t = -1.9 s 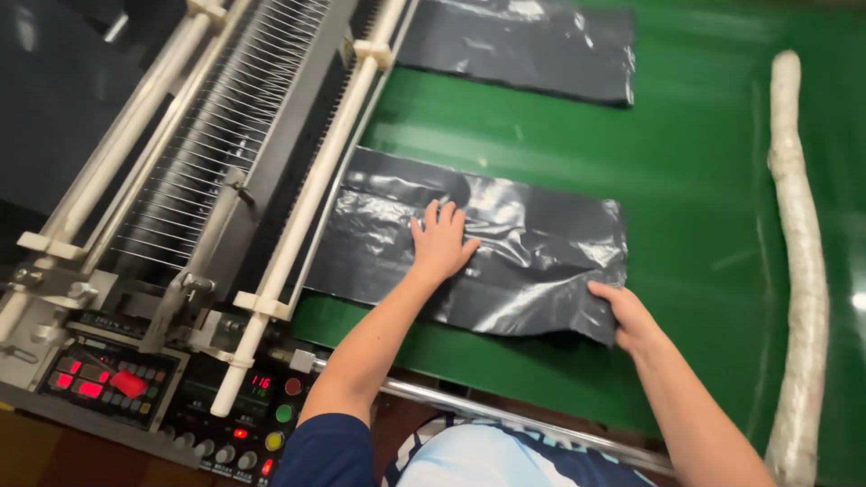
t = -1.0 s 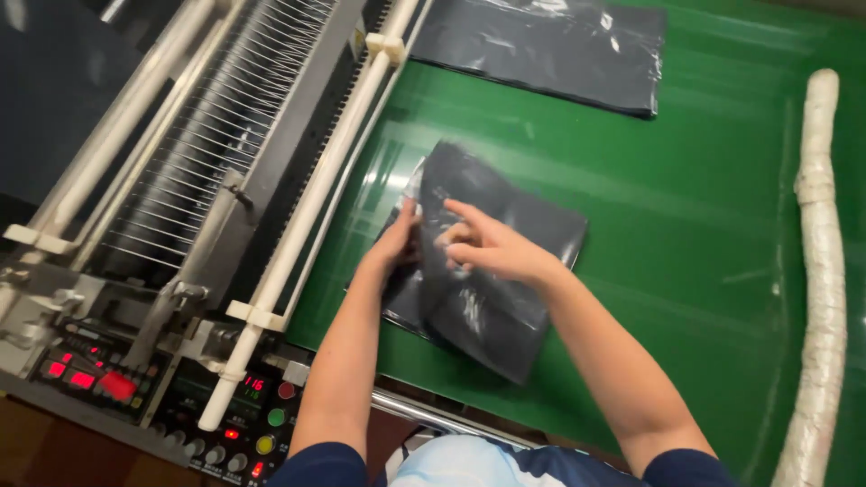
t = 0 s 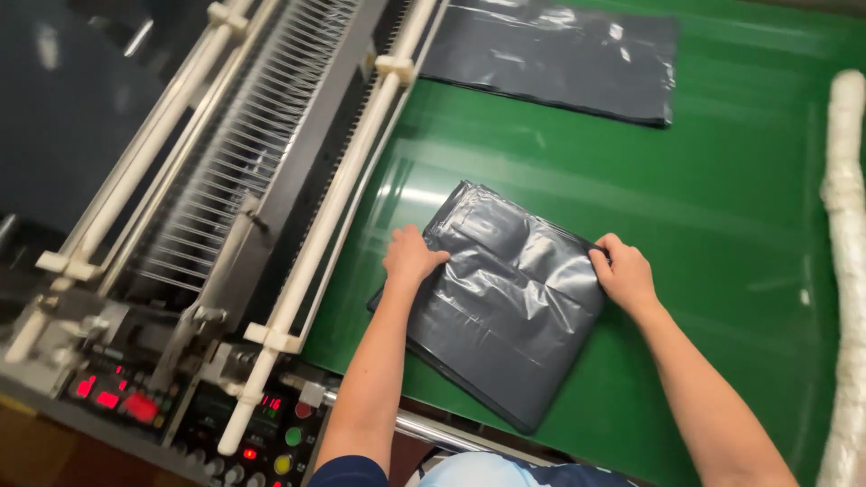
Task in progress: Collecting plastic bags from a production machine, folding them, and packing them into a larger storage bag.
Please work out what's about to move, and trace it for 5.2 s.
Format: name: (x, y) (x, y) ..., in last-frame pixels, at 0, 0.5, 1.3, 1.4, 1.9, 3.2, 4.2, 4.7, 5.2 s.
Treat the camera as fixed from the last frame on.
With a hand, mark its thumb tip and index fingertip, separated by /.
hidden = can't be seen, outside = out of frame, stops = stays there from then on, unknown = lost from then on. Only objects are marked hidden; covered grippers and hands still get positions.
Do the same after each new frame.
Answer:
stack of black plastic bags: (501, 300) (577, 269) (569, 273) (572, 274) (568, 274) (569, 321) (563, 285) (561, 290) (568, 291)
left hand: (450, 255)/(414, 239) (570, 197)/(570, 182) (471, 317)/(454, 320) (500, 302)/(489, 288) (608, 332)/(606, 300) (531, 360)/(545, 300) (518, 272)/(503, 259) (550, 309)/(534, 258) (552, 321)/(542, 272)
right hand: (591, 252)/(596, 253) (664, 324)/(664, 325) (634, 353)/(656, 329) (653, 307)/(684, 287) (612, 245)/(649, 238) (655, 368)/(636, 352) (639, 277)/(640, 281) (569, 309)/(597, 287) (573, 331)/(592, 274)

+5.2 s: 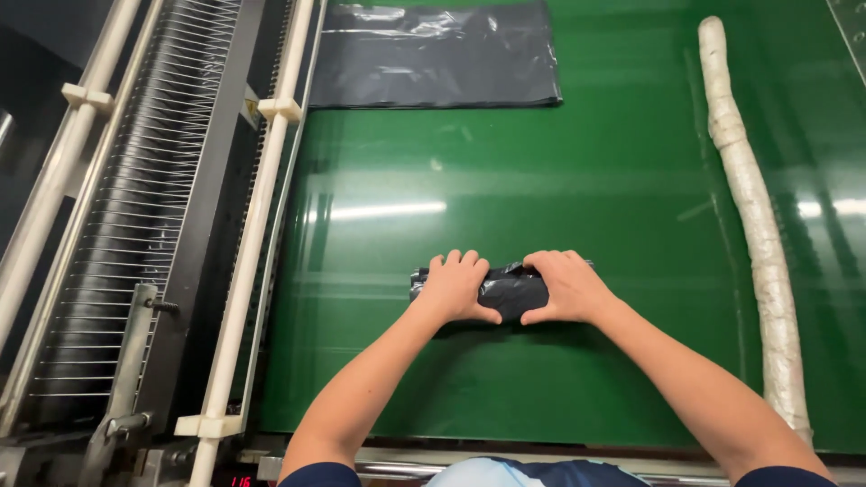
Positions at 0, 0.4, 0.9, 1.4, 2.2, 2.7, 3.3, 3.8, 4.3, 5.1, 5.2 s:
stack of black plastic bags: (506, 289) (513, 316) (655, 399) outside outside outside outside outside outside outside outside
left hand: (497, 323)/(477, 277) (487, 341)/(477, 299) (619, 411)/(629, 367) outside outside outside outside outside outside outside outside
right hand: (521, 326)/(525, 266) (526, 340)/(547, 297) (665, 452)/(709, 393) outside outside outside outside outside outside outside outside

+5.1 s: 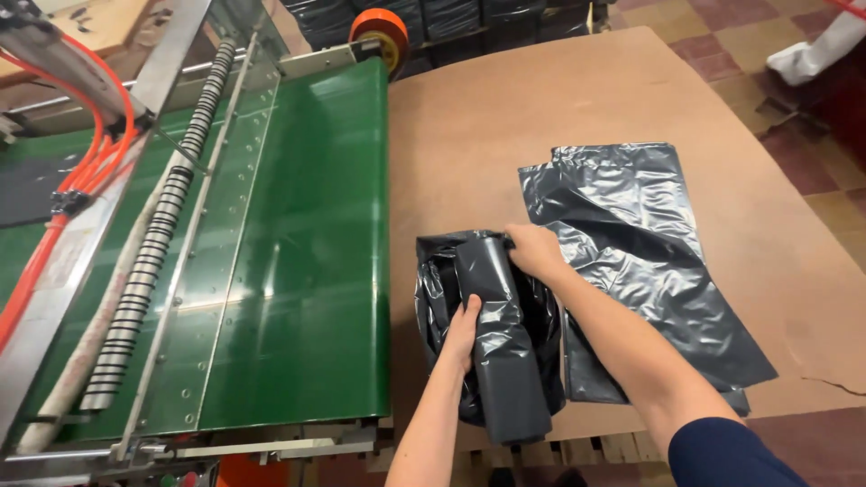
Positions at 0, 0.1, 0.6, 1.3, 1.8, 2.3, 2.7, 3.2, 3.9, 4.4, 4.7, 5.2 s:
stack of black plastic bags: (499, 335) (500, 338) (505, 336) (508, 324) (500, 323) (487, 307) (492, 288) (488, 281) (492, 280) (477, 292) hidden hidden
large black storage bag: (484, 325) (488, 322) (485, 312) (498, 303) (504, 309) (511, 314) (517, 311) (524, 303) (502, 308) (484, 331) (470, 346) (470, 346)
left hand: (476, 292)/(480, 295) (478, 293)/(483, 296) (487, 258)/(480, 269) (511, 324)/(493, 330) (487, 305)/(483, 317) (489, 306)/(482, 309) (527, 315)/(507, 275) (525, 325)/(507, 283) (535, 300)/(503, 262) (526, 303)/(493, 258) (485, 473)/(470, 464) outside
right hand: (513, 247)/(508, 237) (513, 230)/(519, 227) (509, 226)/(511, 222) (558, 357)/(556, 341) (561, 403)/(551, 365) (556, 407)/(560, 403) (551, 395)/(551, 382) (552, 395)/(553, 381) (507, 211)/(506, 209) (469, 264)/(462, 229) (455, 400)/(453, 395) outside

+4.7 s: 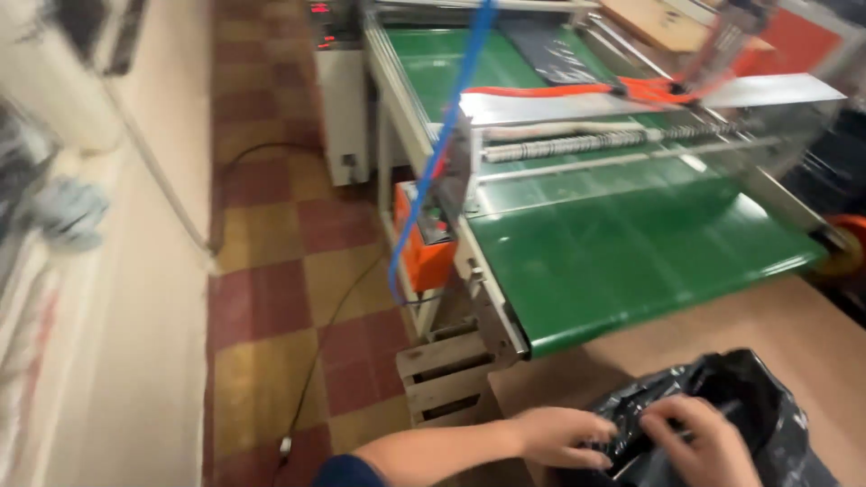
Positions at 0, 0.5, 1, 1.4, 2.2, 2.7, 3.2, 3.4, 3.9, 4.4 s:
stack of black plastic bags: (552, 51) (552, 51) (552, 51) (552, 51) (552, 51) (552, 51) (552, 51) (552, 51) (553, 47) (501, 30)
left hand: (610, 466)/(596, 450) (347, 452)/(350, 445) (250, 343)/(249, 344) (288, 212)/(291, 213) (311, 32)/(318, 35) (391, 8)/(398, 11) (477, 47)/(486, 44) (514, 55)/(524, 47) (528, 67)/(540, 55) (470, 28)/(480, 25)
right hand: (647, 422)/(647, 419) (364, 430)/(376, 436) (251, 226)/(249, 234) (303, 88)/(301, 95) (431, 37)/(434, 41) (508, 71)/(511, 85) (565, 75)/(558, 98) (572, 69)/(563, 91) (558, 79)/(559, 83) (475, 71)/(487, 81)

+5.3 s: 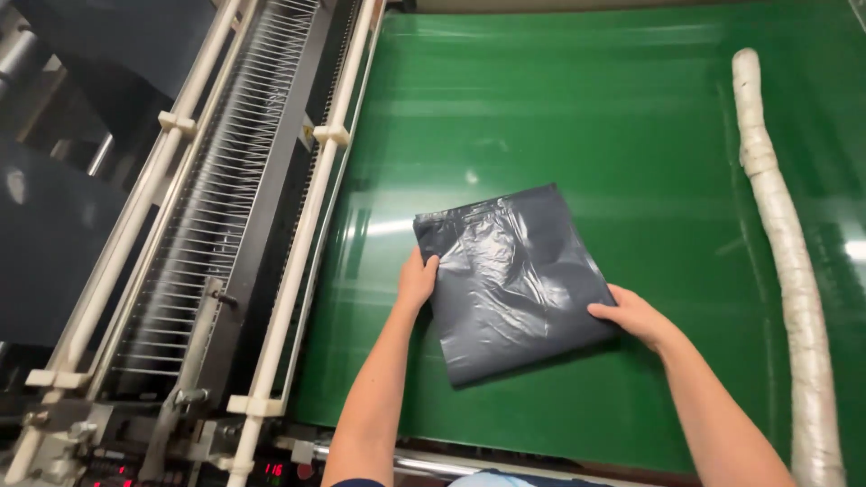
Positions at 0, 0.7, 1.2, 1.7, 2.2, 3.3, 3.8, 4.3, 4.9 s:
stack of black plastic bags: (511, 281) (509, 282) (513, 283) (525, 324) (532, 326) (526, 324) (524, 322) (534, 346) (538, 348)
left hand: (435, 254)/(421, 246) (559, 333)/(556, 293) (536, 313)/(550, 292) (464, 315)/(483, 301) (502, 322)/(494, 300) (475, 361)/(475, 354) (568, 362)/(587, 335) (563, 383)/(578, 365) (520, 415)/(536, 356)
right hand: (582, 310)/(583, 296) (543, 233)/(583, 215) (531, 218)/(542, 204) (613, 306)/(602, 301) (572, 343)/(570, 315) (547, 304)/(538, 269) (556, 304)/(537, 270) (584, 341)/(572, 332) (586, 369)/(574, 340)

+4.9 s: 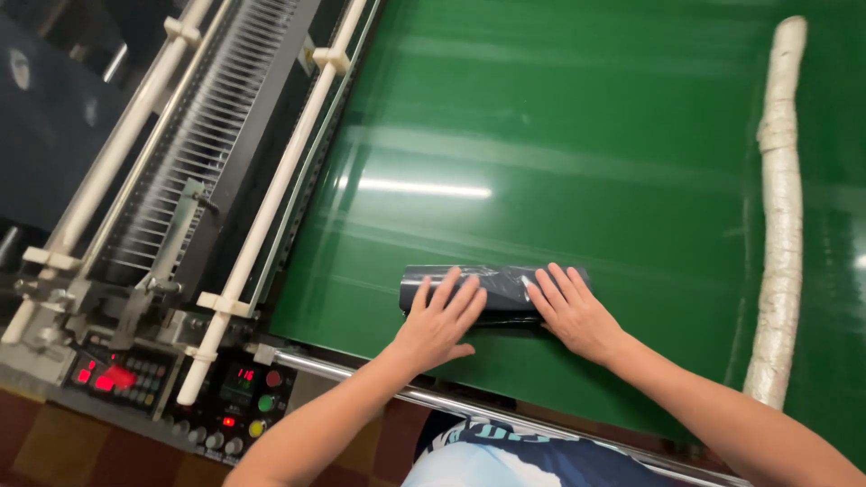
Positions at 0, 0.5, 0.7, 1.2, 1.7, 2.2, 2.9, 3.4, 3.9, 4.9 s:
stack of black plastic bags: (498, 294) (490, 286) (482, 298) outside outside outside outside outside outside outside
left hand: (468, 351)/(487, 294) (472, 304)/(475, 257) (450, 307)/(453, 262) (556, 471)/(607, 447) outside outside outside outside outside outside
right hand: (538, 318)/(528, 285) (529, 306)/(526, 267) (515, 330)/(528, 291) outside outside outside outside outside outside outside

